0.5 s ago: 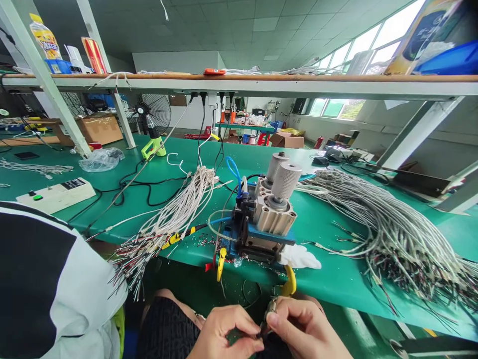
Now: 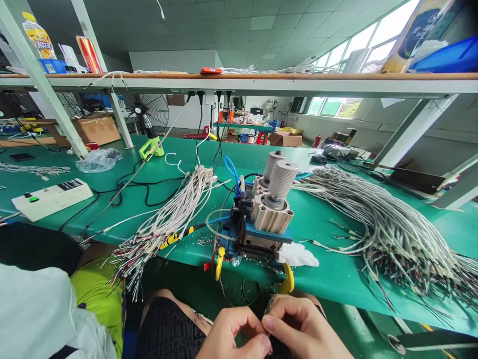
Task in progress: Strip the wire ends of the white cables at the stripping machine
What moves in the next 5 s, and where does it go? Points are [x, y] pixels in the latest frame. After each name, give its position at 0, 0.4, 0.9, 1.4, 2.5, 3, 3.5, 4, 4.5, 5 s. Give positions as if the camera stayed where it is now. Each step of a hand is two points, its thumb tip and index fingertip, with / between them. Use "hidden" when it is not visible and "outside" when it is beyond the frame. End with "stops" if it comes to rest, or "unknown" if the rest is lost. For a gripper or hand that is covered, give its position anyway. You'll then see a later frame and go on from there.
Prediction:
white cable with colored wire ends: [267, 329] [266, 332] [267, 333] [268, 339] [261, 318] [258, 307] [260, 315] [247, 296] [248, 285] [250, 285]
left hand: [265, 341]/[264, 345] [265, 334]/[267, 347] [260, 340]/[264, 351] [265, 348]/outside [261, 322]/[264, 345] [261, 305]/[261, 330] [261, 305]/[258, 330] [255, 265]/[255, 281] [253, 251]/[254, 267] [254, 252]/[255, 268]
right hand: [260, 321]/[273, 340] [257, 313]/[268, 336] [266, 323]/[270, 342] [268, 324]/[276, 337] [258, 295]/[266, 312] [259, 291]/[257, 310] [255, 289]/[262, 307] [257, 276]/[251, 278] [256, 271]/[253, 265] [256, 270]/[253, 266]

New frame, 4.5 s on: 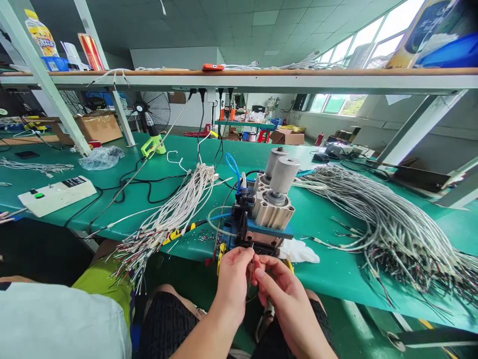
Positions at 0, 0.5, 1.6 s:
white cable with colored wire ends: [249, 279] [251, 279] [260, 299]
left hand: [254, 247]/[255, 262] [255, 248]/[256, 263] [262, 300]/[269, 313]
right hand: [257, 265]/[254, 260] [257, 264]/[254, 261] [259, 280]/[259, 297]

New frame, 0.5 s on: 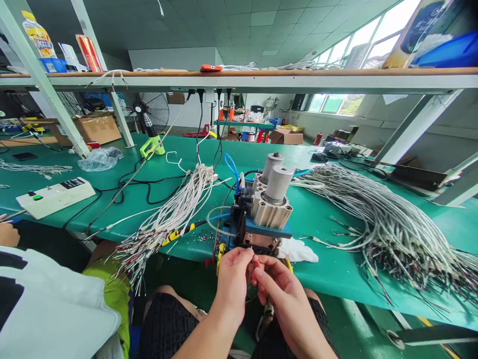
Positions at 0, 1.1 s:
white cable with colored wire ends: [249, 279] [259, 299]
left hand: [254, 248]/[255, 263] [261, 300]/[268, 312]
right hand: [256, 264]/[253, 261] [258, 280]/[258, 297]

